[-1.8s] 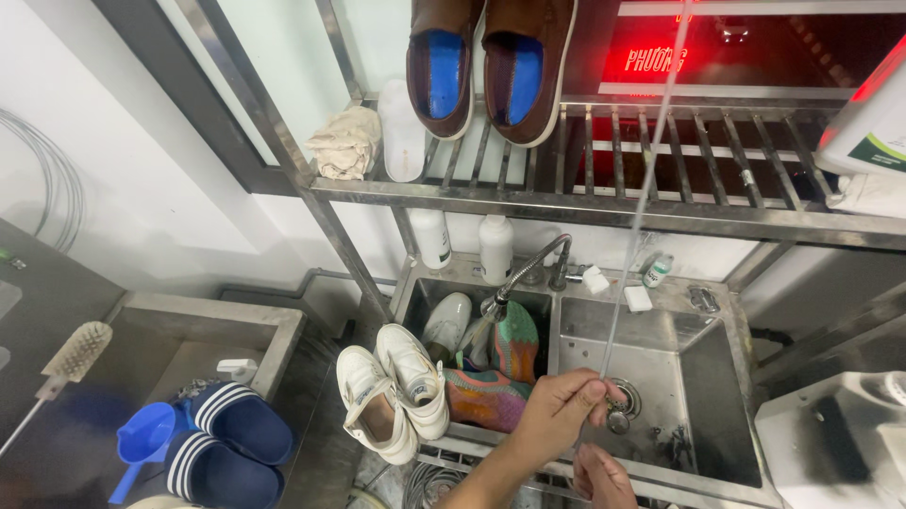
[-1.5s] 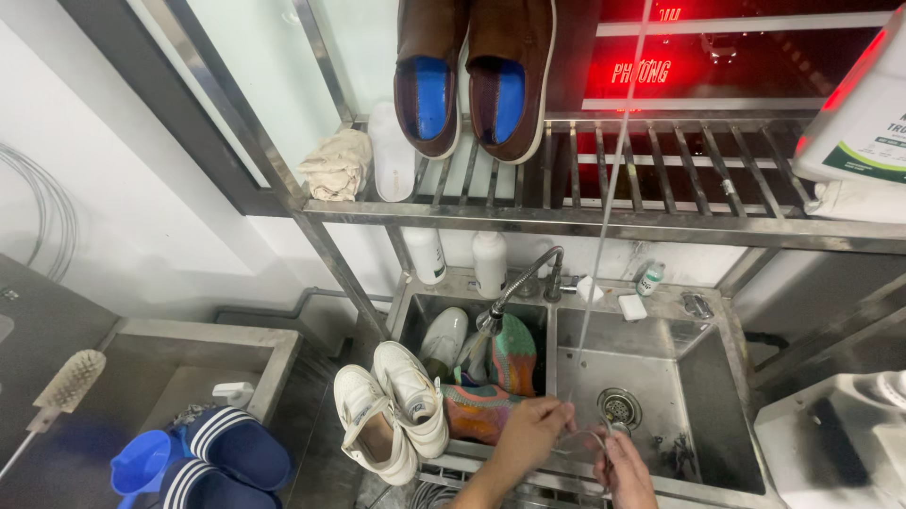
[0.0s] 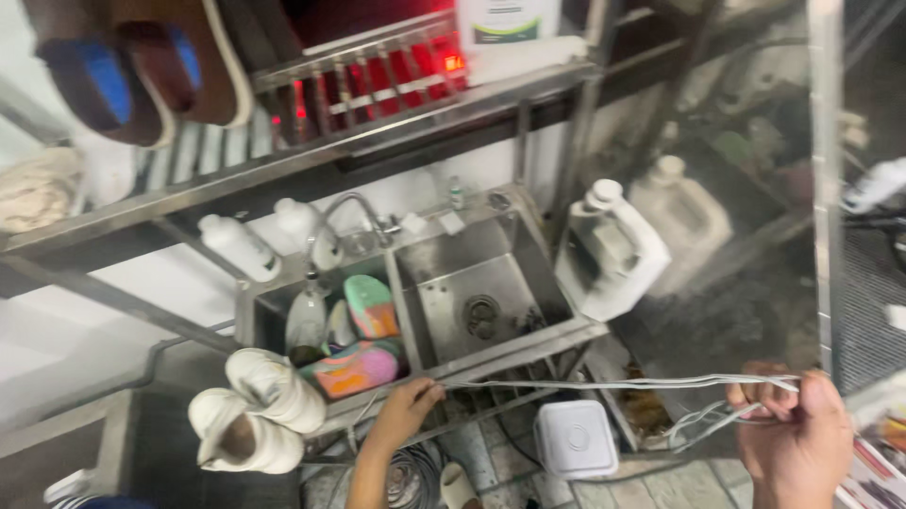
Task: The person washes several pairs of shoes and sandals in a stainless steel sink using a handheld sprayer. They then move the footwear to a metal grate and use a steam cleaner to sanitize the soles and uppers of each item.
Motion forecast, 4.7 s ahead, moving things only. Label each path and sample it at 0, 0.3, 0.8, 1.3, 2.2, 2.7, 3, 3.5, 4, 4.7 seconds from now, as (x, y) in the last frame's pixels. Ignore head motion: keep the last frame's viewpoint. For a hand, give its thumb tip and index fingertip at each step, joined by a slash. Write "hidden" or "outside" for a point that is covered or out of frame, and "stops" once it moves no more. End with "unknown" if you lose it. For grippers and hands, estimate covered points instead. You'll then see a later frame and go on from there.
white shoelaces: (665, 385) (876, 460) outside (756, 229) (664, 215) stops
white insole: hidden (778, 227) (778, 227) (778, 227) (676, 161) (721, 272) (596, 293) hidden hidden hidden
black spray gun with yellow trigger: hidden (796, 131) (796, 131) (796, 131) (796, 131) (796, 131) (796, 131) (796, 131) (796, 131) (805, 111)
maroon and tan insole with blue rim: hidden hidden (668, 224) (668, 224) (668, 224) (668, 224) (668, 224) (668, 224) (668, 224) (676, 175)
left hand: (441, 390)/(438, 395) (778, 505)/(764, 488) (882, 347)/(888, 338) (710, 261)/(715, 266) (687, 267)/(667, 274) (791, 283)/(748, 285) (600, 392)/(592, 373) (556, 463)/(548, 457) (759, 397)/(744, 397) (676, 220)/(666, 211)
right hand: (809, 387)/(783, 422) outside/(896, 480) (898, 365)/outside (778, 215)/(777, 211) (691, 196)/(693, 193) (765, 312)/(751, 299) (649, 316)/(634, 302) (539, 104)/(537, 80) (797, 331)/(761, 341) (812, 153)/(829, 136)

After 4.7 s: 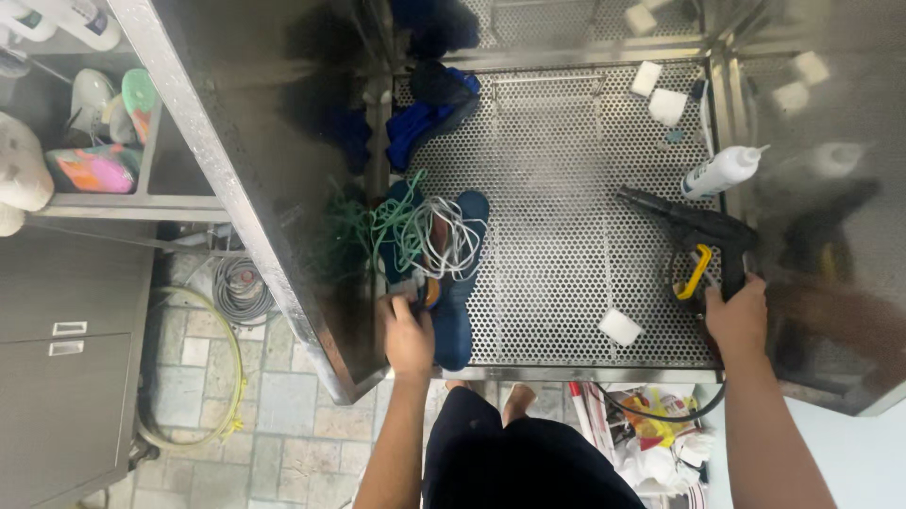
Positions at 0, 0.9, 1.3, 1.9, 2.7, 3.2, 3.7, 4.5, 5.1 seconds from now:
black spray gun with yellow trigger: (708, 229) (669, 248) (664, 239) (682, 237) (692, 233) (668, 223) (674, 224) (655, 218) (653, 211)
maroon and tan insole with blue rim: (436, 262) (447, 268) (521, 210) (500, 275) (521, 171) (602, 170) (611, 178) (600, 186) (601, 185)
left hand: (421, 313)/(408, 299) (454, 316)/(415, 299) (540, 267)/(500, 247) (479, 311)/(458, 287) (527, 233)/(505, 215) (605, 230)/(583, 211) (591, 251)/(590, 227) (605, 269)/(603, 238) (604, 273)/(605, 240)
right hand: (707, 286)/(750, 272) (683, 307)/(665, 288) (684, 282)/(655, 286) (689, 276)/(669, 281) (697, 275)/(677, 281) (677, 268)/(661, 275) (675, 266)/(663, 275) (648, 256)/(649, 274) (645, 248)/(646, 266)

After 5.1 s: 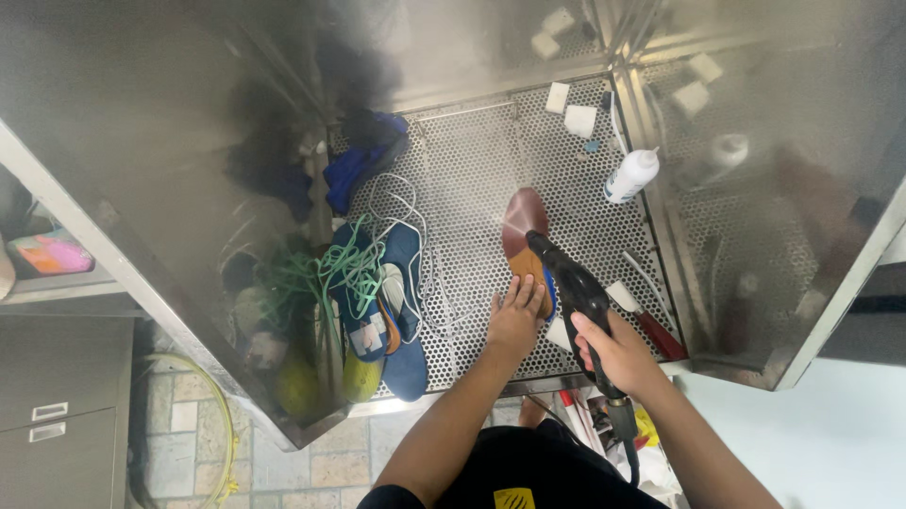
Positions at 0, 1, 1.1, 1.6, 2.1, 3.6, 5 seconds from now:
black spray gun with yellow trigger: (579, 287) (577, 262) (576, 261) (573, 257) (561, 289) (578, 251) (580, 292)
maroon and tan insole with blue rim: (525, 249) (521, 245) (521, 245) (521, 245) (521, 245) (521, 245) (508, 203)
left hand: (541, 322)/(541, 285) (535, 320)/(539, 283) (535, 319)/(539, 281) (538, 319)/(540, 282) (538, 316)/(541, 281) (537, 307)/(540, 271) (531, 295)/(533, 264)
right hand: (576, 316)/(579, 333) (571, 287)/(576, 303) (572, 285)/(573, 300) (571, 288)/(574, 305) (562, 313)/(568, 329) (574, 276)/(575, 290) (570, 324)/(582, 343)

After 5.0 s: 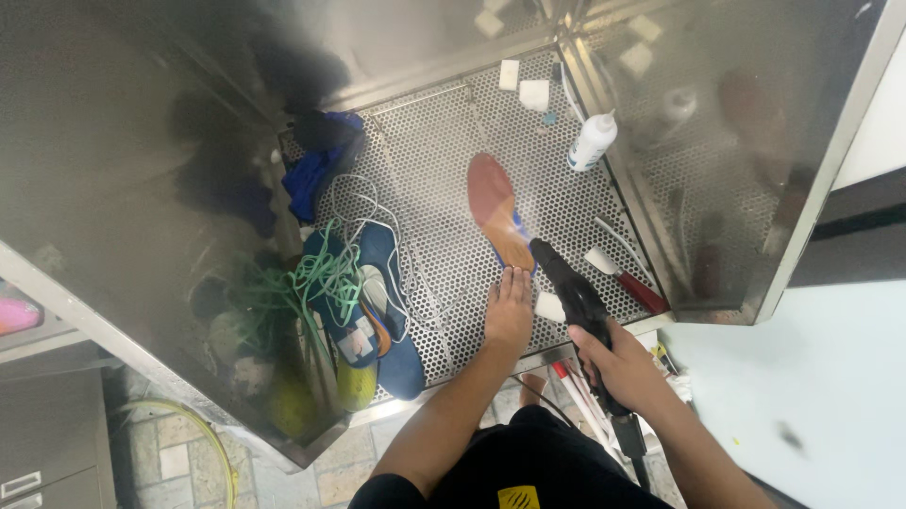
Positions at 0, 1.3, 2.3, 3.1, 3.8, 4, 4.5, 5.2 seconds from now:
black spray gun with yellow trigger: (578, 297) (570, 320) (586, 292) (563, 346) (561, 340) (562, 335) (559, 329) (576, 331)
maroon and tan insole with blue rim: (498, 212) (490, 252) (491, 266) (589, 296) stops
maroon and tan insole with blue rim: (378, 328) (378, 328) (378, 328) (378, 328) (378, 328) (369, 362) (320, 359) (437, 301)
dark blue insole with white label: (341, 303) (341, 303) (341, 303) (327, 325) (329, 341) (360, 322) (357, 310) (357, 310)
left hand: (524, 303)/(523, 271) (511, 306)/(499, 274) (506, 326)/(496, 288) (382, 368)/(367, 369) (352, 360)/(315, 351) (363, 341)/(354, 333) (333, 372)/(323, 367) (417, 313)/(418, 294)
right hand: (571, 330)/(584, 348) (568, 352)/(576, 372) (581, 331)/(580, 346) (562, 390)/(562, 378) (563, 384)/(565, 377) (561, 376)/(562, 370) (559, 375)/(562, 367) (574, 376)/(572, 369)

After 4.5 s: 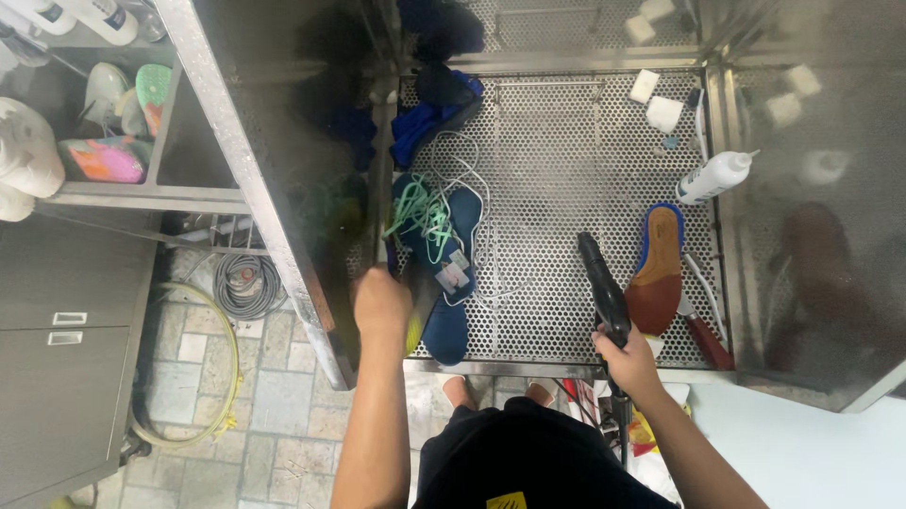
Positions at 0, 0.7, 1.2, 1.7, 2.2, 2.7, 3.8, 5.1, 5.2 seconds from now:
black spray gun with yellow trigger: (609, 297) (627, 298) (610, 297) (598, 302) (604, 293) (595, 269) (605, 246) (580, 261) (579, 263)
maroon and tan insole with blue rim: (392, 262) (503, 237) (544, 236) (544, 236) (539, 221) (541, 218) (545, 216) stops
green shoelaces: (420, 215) (420, 215) (416, 196) (441, 162) (438, 186) stops
left hand: (398, 279)/(389, 273) (482, 246)/(486, 230) (516, 213)/(509, 202) (406, 142)/(378, 144) (555, 287)/(565, 259) (541, 293)/(557, 272) (532, 294)/(560, 272) stops
right hand: (598, 338)/(602, 333) (615, 338)/(614, 333) (596, 335)/(599, 334) (586, 337)/(593, 338) (590, 319)/(602, 339) (581, 297)/(592, 312) (588, 275)/(591, 286) (565, 288)/(571, 300) (563, 291)/(570, 306)

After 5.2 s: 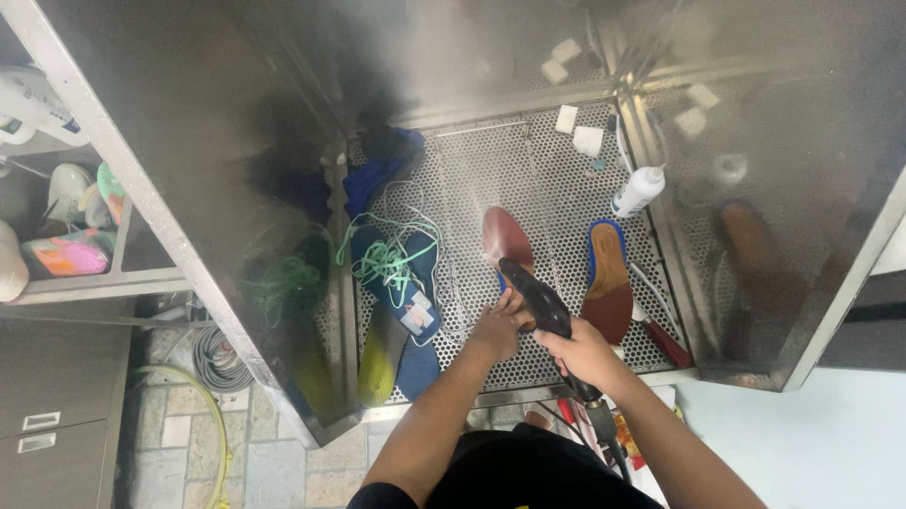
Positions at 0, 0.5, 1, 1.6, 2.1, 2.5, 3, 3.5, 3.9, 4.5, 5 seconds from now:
black spray gun with yellow trigger: (545, 304) (556, 296) (584, 304) (615, 356) (632, 361) (599, 344) (562, 312) (572, 299) (595, 348) (584, 356) (598, 380)
maroon and tan insole with blue rim: (510, 259) (508, 264) (505, 270) (479, 324) (515, 270) (512, 274) (513, 275) (509, 278) (521, 294) (572, 327) (582, 353)
dark blue insole with white label: (398, 286) (398, 286) (398, 286) (398, 286) (398, 286) (398, 286) (398, 286) (398, 286) (398, 286) (363, 398) (312, 460)
left hand: (511, 338)/(534, 316) (511, 343)/(533, 315) (534, 334)/(545, 306) (506, 282)/(503, 274) (493, 281)/(480, 277) (526, 335)/(508, 303) (528, 349)/(531, 319) (522, 353)/(527, 322) (504, 349)/(500, 333) (373, 391)/(362, 368) (308, 420)/(326, 394)
right hand: (536, 334)/(546, 347) (546, 322)/(554, 333) (577, 338)/(578, 341) (609, 400)/(612, 400) (624, 401)/(625, 397) (592, 376)/(600, 390) (553, 341)/(566, 358) (563, 322)/(570, 337) (588, 385)/(592, 394) (574, 384)/(582, 392) (594, 415)/(604, 424)

